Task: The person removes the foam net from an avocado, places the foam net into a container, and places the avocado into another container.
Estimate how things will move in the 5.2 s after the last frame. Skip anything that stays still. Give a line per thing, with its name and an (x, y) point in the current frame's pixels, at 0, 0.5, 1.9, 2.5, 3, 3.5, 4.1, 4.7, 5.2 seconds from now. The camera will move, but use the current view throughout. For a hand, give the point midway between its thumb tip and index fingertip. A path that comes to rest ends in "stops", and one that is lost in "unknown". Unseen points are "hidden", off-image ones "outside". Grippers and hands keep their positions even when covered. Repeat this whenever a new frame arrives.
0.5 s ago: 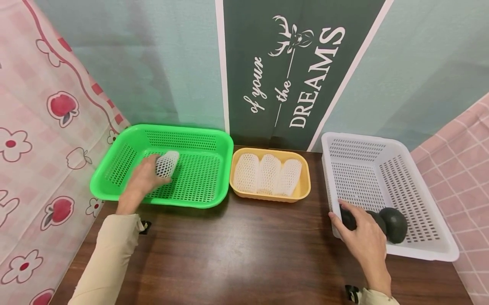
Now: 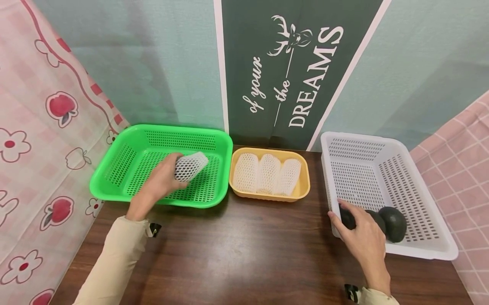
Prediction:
white foam net: (189, 167) (208, 172) (264, 237) (259, 233) (257, 232) stops
dark green avocado: (184, 169) (202, 173) (258, 238) (252, 233) (252, 232) (253, 233) stops
left hand: (187, 170) (207, 176) (262, 239) (259, 235) (254, 235) stops
right hand: (342, 208) (341, 207) (342, 208) (341, 208) (341, 208) (342, 208) (342, 208) (345, 209) (348, 218)

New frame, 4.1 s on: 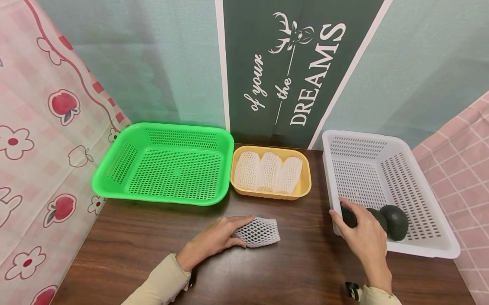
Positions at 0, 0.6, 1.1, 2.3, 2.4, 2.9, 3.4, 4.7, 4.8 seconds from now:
white foam net: (258, 232) (256, 233) (256, 232) (257, 233) (256, 233) (256, 235) (256, 236) (253, 222) (253, 222)
dark green avocado: (256, 232) (256, 233) (256, 232) (261, 233) (262, 233) (265, 234) (269, 237) (353, 201) (359, 201)
left hand: (255, 234) (253, 232) (254, 231) (254, 231) (254, 231) (253, 230) (254, 232) (246, 229) (246, 229)
right hand: (344, 206) (347, 207) (349, 216) (278, 235) (277, 235) (274, 236) (274, 237) (360, 201) (366, 199)

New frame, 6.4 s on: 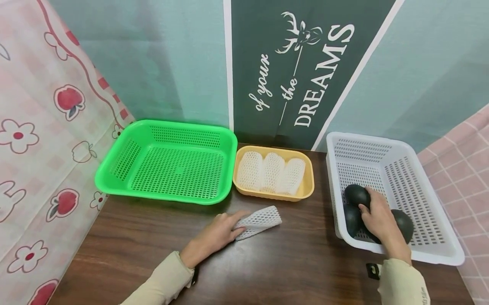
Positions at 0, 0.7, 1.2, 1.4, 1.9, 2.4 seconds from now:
white foam net: (259, 222) (288, 198) (302, 179) (297, 179) (294, 176) (293, 176)
left hand: (254, 223) (287, 200) (306, 185) (302, 184) (301, 182) (303, 179)

